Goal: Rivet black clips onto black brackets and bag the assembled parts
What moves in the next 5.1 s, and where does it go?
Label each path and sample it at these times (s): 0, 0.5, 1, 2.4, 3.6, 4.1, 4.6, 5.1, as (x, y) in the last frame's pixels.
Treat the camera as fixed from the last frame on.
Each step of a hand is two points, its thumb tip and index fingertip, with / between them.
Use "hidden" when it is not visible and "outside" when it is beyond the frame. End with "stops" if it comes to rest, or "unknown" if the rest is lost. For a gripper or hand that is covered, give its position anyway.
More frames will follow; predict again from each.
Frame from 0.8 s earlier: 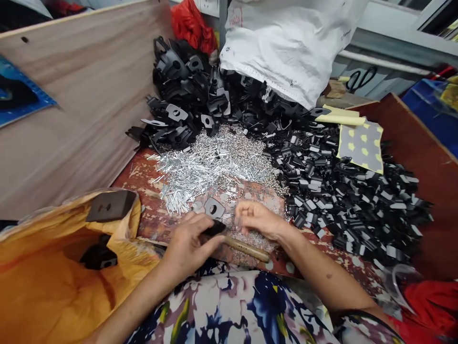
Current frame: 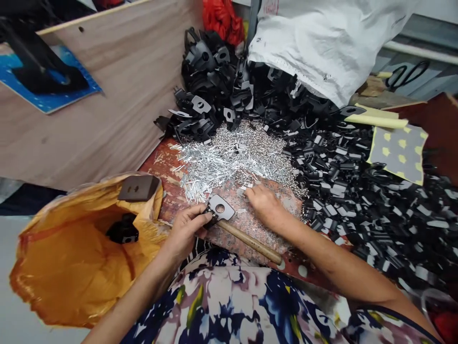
wooden-handled hammer: (242, 236) (242, 236) hidden (221, 232) (251, 232) stops
black bracket with oval hole: (218, 208) (220, 206) (217, 206) (190, 244) hidden hidden hidden hidden
black bracket with oval hole: hidden hidden hidden hidden hidden (277, 142) (235, 213) (225, 211)
left hand: (212, 215)/(207, 223) (210, 203)/(213, 211) (211, 204)/(214, 213) (183, 227)/(185, 241) unknown
right hand: (257, 199)/(249, 201) (235, 212)/(234, 214) (220, 216)/(212, 222) (243, 242)/(228, 228) (282, 136)/(276, 130) (285, 146)/(283, 148) (249, 203)/(245, 206) (284, 175)/(278, 172)

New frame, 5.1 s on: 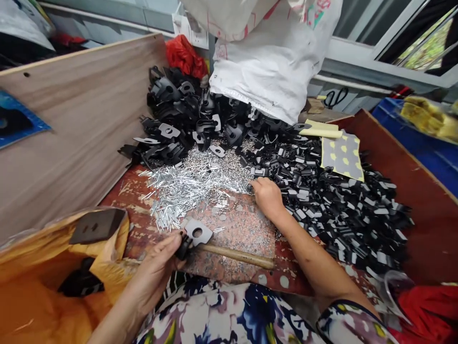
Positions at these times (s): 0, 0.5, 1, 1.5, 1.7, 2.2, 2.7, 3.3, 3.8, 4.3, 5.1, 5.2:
black bracket with oval hole: (195, 235) (217, 222) (212, 234) (197, 228) (189, 232) (190, 234) (207, 229) (201, 232) (197, 233) (191, 230) (187, 231) (186, 230)
small black clip: (251, 187) (218, 233) (211, 243) (195, 241) (186, 245) (187, 244) (206, 238) (198, 244) (189, 242) (178, 241) (181, 248) (176, 251)
left hand: (185, 238)/(188, 233) (218, 235)/(220, 243) (210, 243)/(213, 250) (196, 244)/(199, 245) (189, 248)/(189, 251) (186, 248)/(189, 247) (210, 241)/(209, 247) (204, 240)/(191, 257) (191, 240)/(183, 254) (176, 231)/(180, 237) (184, 231)/(186, 240) (183, 231)/(183, 241)
right hand: (254, 188)/(249, 186) (223, 224)/(212, 223) (219, 237)/(209, 233) (219, 226)/(203, 225) (231, 205)/(223, 203) (244, 202)/(243, 201) (230, 217)/(228, 216) (216, 255)/(201, 243) (228, 212)/(229, 220) (235, 203)/(228, 204) (184, 250)/(173, 251) (182, 253)/(170, 252)

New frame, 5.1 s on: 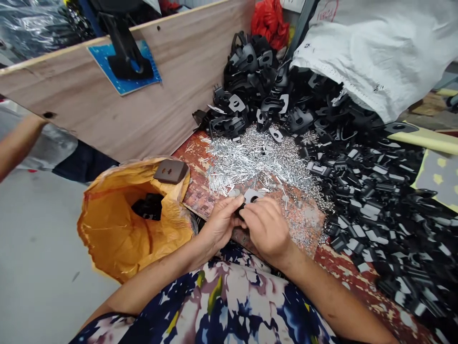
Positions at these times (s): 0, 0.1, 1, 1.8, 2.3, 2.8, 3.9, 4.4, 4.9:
wooden-handled hammer: hidden hidden (253, 230) (242, 227) (258, 226) (268, 230) stops
black bracket with oval hole: (250, 200) (249, 198) (201, 224) (209, 233) (197, 230) hidden hidden hidden hidden
small black clip: (240, 212) (234, 213) (191, 217) hidden hidden hidden hidden hidden hidden
small black clip: hidden hidden hidden hidden hidden hidden (336, 190) (314, 207) (302, 220)
left hand: (246, 199)/(243, 207) (245, 198)/(241, 207) (194, 216)/(198, 203) (207, 212)/(207, 226) (193, 212)/(196, 212) (191, 210)/(189, 207) (239, 210)/(238, 212) (238, 215)/(237, 216) (233, 216)/(233, 213)
right hand: (246, 215)/(237, 212) (244, 216)/(235, 211) (251, 234)/(256, 228) (252, 237)/(242, 218) (254, 228)/(248, 217) (313, 152)/(303, 141) (341, 198)/(332, 189) (321, 211)/(311, 205) (307, 217)/(312, 222)

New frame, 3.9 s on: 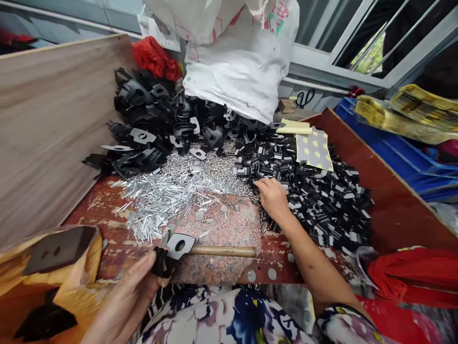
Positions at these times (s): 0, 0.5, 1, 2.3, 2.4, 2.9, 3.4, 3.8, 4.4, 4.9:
black bracket with oval hole: (176, 248) (176, 253) (171, 255) (194, 236) (193, 236) (183, 236) (180, 237) (186, 230) (185, 241) (175, 244)
small black clip: (255, 183) (241, 207) (240, 221) (193, 253) (192, 252) (182, 249) (177, 249) (187, 245) (176, 253) (165, 258)
left hand: (162, 252)/(165, 253) (160, 259)/(167, 258) (154, 264)/(163, 256) (192, 261)/(197, 264) (191, 259)/(194, 264) (181, 252)/(185, 253) (178, 250)/(180, 252) (192, 238)/(187, 253) (179, 252)/(171, 267) (167, 253)/(164, 265)
right hand: (260, 189)/(253, 184) (247, 208)/(239, 206) (243, 217)/(249, 218) (203, 247)/(185, 245) (204, 246)/(185, 243) (200, 236)/(186, 238) (218, 198)/(217, 203) (193, 240)/(188, 239) (224, 216)/(221, 217) (225, 214)/(222, 217)

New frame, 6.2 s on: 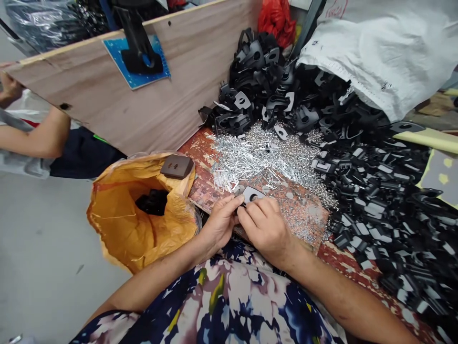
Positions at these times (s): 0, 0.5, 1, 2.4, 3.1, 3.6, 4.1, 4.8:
wooden-handled hammer: (273, 225) (273, 225) (259, 220) (266, 228) stops
black bracket with oval hole: (250, 198) (229, 215) (215, 227) hidden hidden hidden hidden hidden
black bracket with oval hole: (281, 132) (281, 132) (281, 132) (281, 132) (246, 206) (248, 209) (267, 204) (267, 205)
small black clip: hidden hidden hidden hidden hidden (324, 163) (305, 192) (273, 213)
left hand: (248, 198)/(241, 206) (234, 221)/(228, 208) (217, 210)/(221, 214) unknown
right hand: (241, 216)/(237, 212) (248, 222)/(239, 223) (272, 232)/(267, 223) (283, 156)/(280, 152) (269, 204)/(260, 201) (327, 170)/(317, 169) (313, 190)/(301, 186) (284, 217)/(273, 201)

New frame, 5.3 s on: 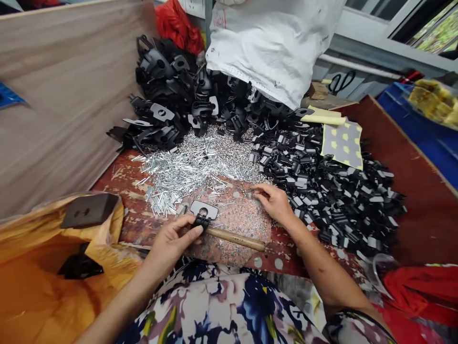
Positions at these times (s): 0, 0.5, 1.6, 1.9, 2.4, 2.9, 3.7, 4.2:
wooden-handled hammer: (222, 234) (222, 234) (222, 234) (217, 233) (210, 231) (208, 229) (205, 240) (220, 219)
black bracket with oval hole: (203, 212) (211, 222) (164, 220) (164, 222) (125, 269) (145, 271) (149, 273) (42, 280)
small black clip: (201, 223) (213, 236) (176, 231) (157, 241) (126, 256) hidden hidden hidden
left hand: (205, 227)/(203, 228) (216, 241)/(208, 254) (176, 216)/(183, 222) (179, 220)/(176, 232) (135, 256)/(142, 246) (151, 243)/(164, 248) (153, 245)/(154, 261) unknown
right hand: (255, 196)/(251, 190) (226, 231)/(226, 222) (190, 222)/(179, 222) (172, 236)/(174, 237) (202, 240)/(210, 234) (220, 245)/(203, 230) (211, 247)/(202, 233) (222, 200)/(222, 196)

